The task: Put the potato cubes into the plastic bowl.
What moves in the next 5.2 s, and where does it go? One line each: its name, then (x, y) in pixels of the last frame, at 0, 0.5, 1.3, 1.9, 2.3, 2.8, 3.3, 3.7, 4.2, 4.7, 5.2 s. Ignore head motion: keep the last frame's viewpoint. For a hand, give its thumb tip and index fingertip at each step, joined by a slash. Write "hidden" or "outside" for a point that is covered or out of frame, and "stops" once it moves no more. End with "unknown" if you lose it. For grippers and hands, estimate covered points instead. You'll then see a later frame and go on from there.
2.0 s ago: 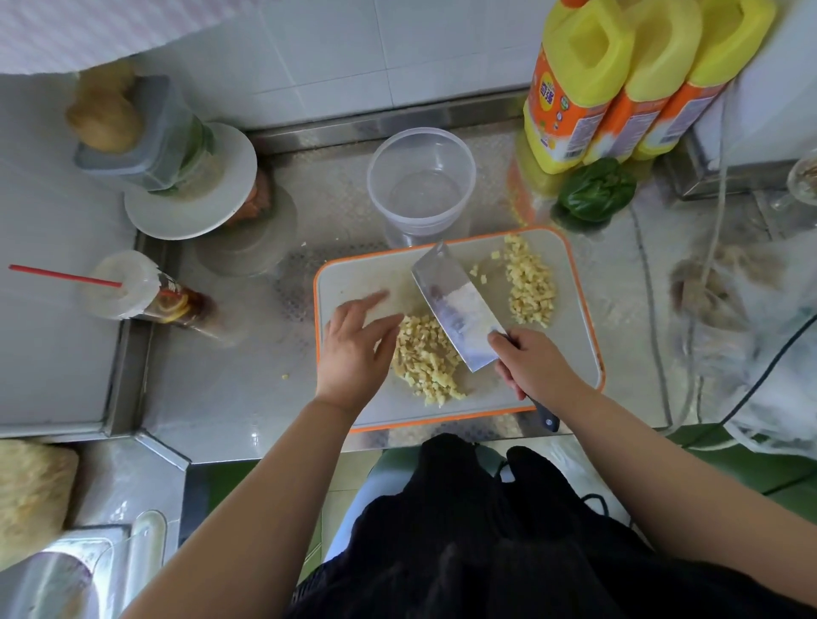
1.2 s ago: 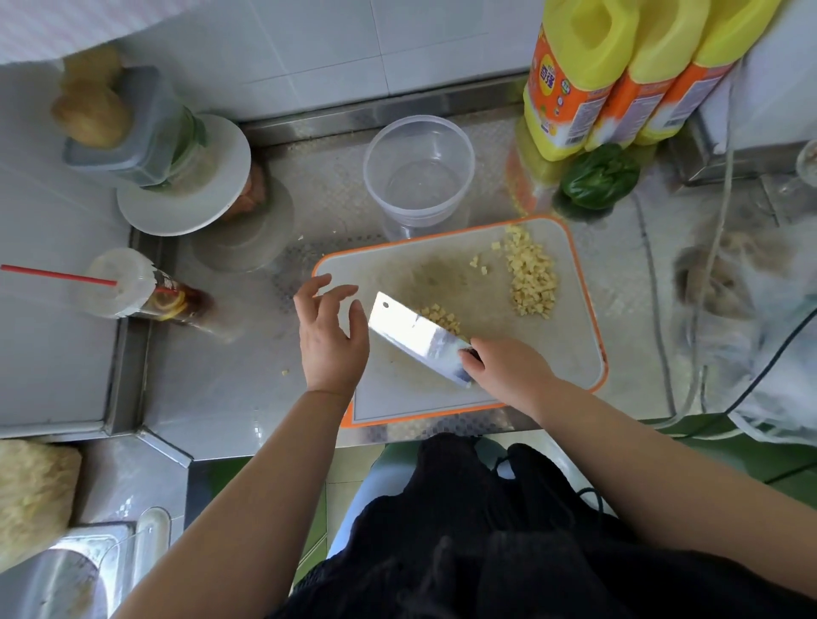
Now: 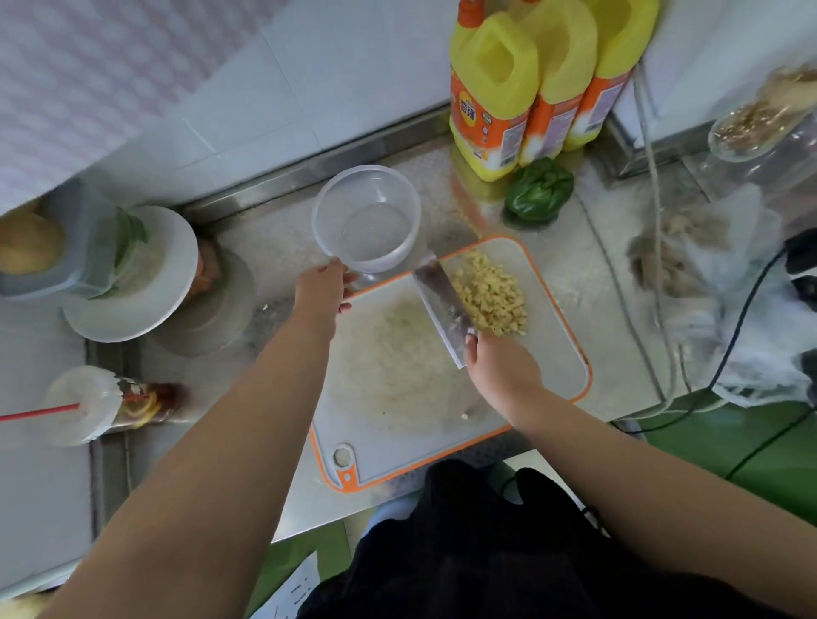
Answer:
cleaver with black handle: (447, 313) (451, 347) (466, 324) (422, 344) (403, 336) (450, 316) (553, 282) (571, 285) (548, 287) (533, 311) (530, 316)
clear plastic bowl: (366, 219) (361, 231) (344, 339) stops
pile of potato cubes: (488, 296) (485, 298) (485, 298) (485, 298) (485, 298) (485, 298) (485, 298) (485, 298) (516, 297) (512, 297) (496, 302)
left hand: (337, 259)/(350, 267) (344, 270)/(347, 278) (306, 383)/(314, 397) (432, 367)/(421, 320) (389, 350)/(370, 306) (333, 340)/(341, 344) (416, 312)/(430, 278) (473, 254)/(459, 233) (491, 265)/(493, 261) (465, 283)/(474, 272) (435, 307)/(443, 292)
right hand: (473, 332)/(482, 339) (492, 358)/(515, 370) (507, 334)/(525, 346) (443, 366)/(462, 340) (428, 360)/(450, 339) (485, 338)/(503, 316) (567, 299)/(573, 328) (598, 302)/(596, 323) (577, 301)/(581, 324) (550, 313)/(561, 340) (549, 313)/(563, 338)

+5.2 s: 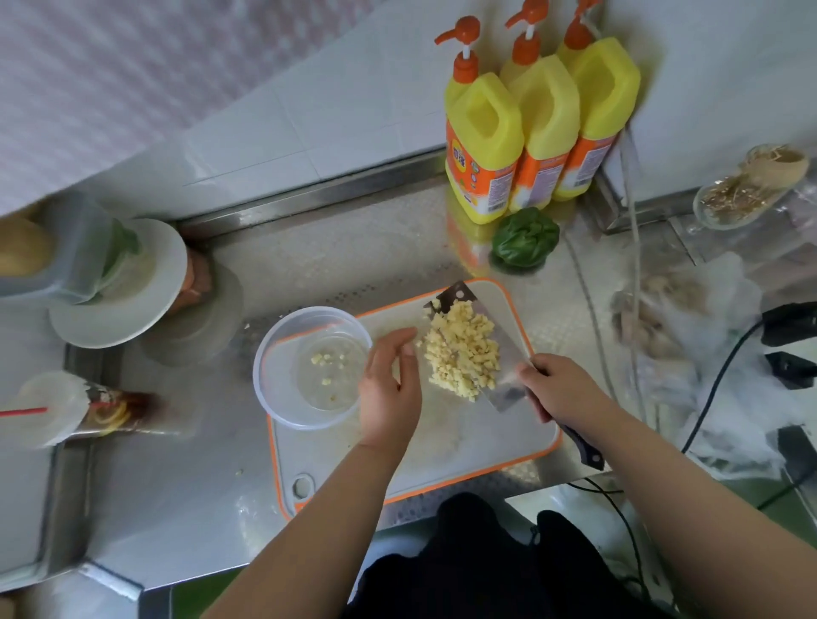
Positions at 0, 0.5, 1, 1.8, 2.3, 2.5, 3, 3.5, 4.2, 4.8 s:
cleaver with black handle: (500, 364) (374, 387) (356, 390) (366, 379) (341, 318) (333, 306) (466, 296) (526, 336) (482, 376) (460, 385)
pile of potato cubes: (461, 350) (327, 386) hidden hidden (312, 372) stops
left hand: (404, 347)/(414, 332) (350, 382)/(342, 347) (345, 356)/(343, 355) (311, 372)/(331, 330) (315, 394)/(333, 336) (308, 405)/(313, 350) (313, 389)/(320, 357) (439, 334)/(419, 304) (470, 346)/(455, 327) (406, 333)/(424, 324)
right hand: (520, 363)/(530, 390) (380, 365)/(388, 399) (381, 373)/(375, 394) (389, 363)/(396, 388) (376, 322)/(379, 350) (363, 313)/(375, 343) (498, 318)/(506, 345) (553, 351)/(554, 379) (495, 390)/(500, 414) (484, 388)/(492, 411)

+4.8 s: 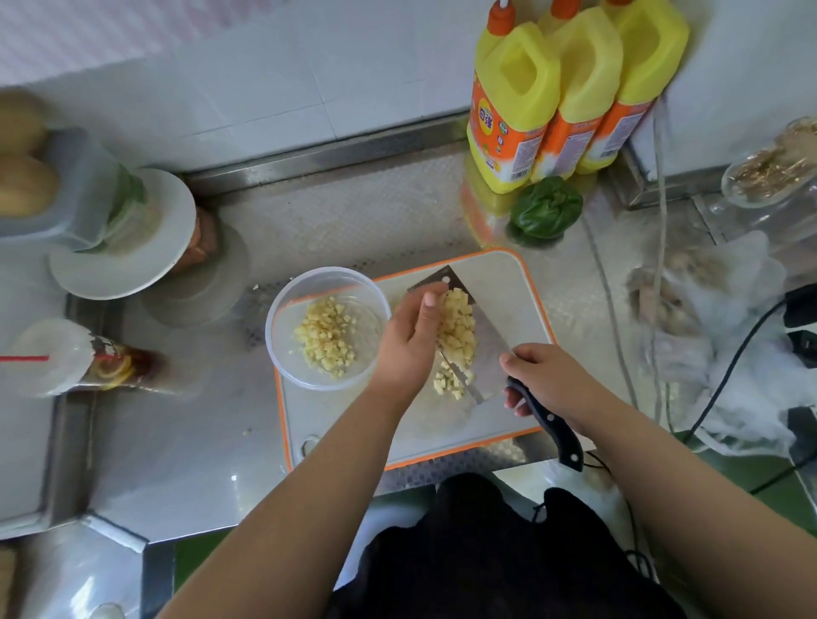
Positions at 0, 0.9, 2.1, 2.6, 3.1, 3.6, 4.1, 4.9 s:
cleaver with black handle: (479, 351) (354, 344) (380, 332) (502, 332) (526, 346) (463, 374) (456, 354) (411, 304)
left hand: (430, 293)/(446, 287) (345, 302)/(341, 299) (324, 338)/(322, 301) (309, 348)/(332, 319) (458, 352)/(442, 315) (448, 339)/(432, 320) (449, 305)/(437, 279) (330, 291)/(320, 283)
right hand: (503, 355)/(511, 377) (371, 332)/(372, 351) (418, 334)/(444, 361) (535, 346)/(540, 371) (546, 370)/(553, 386) (469, 397)/(480, 413) (463, 370)/(477, 391) (446, 326)/(455, 344)

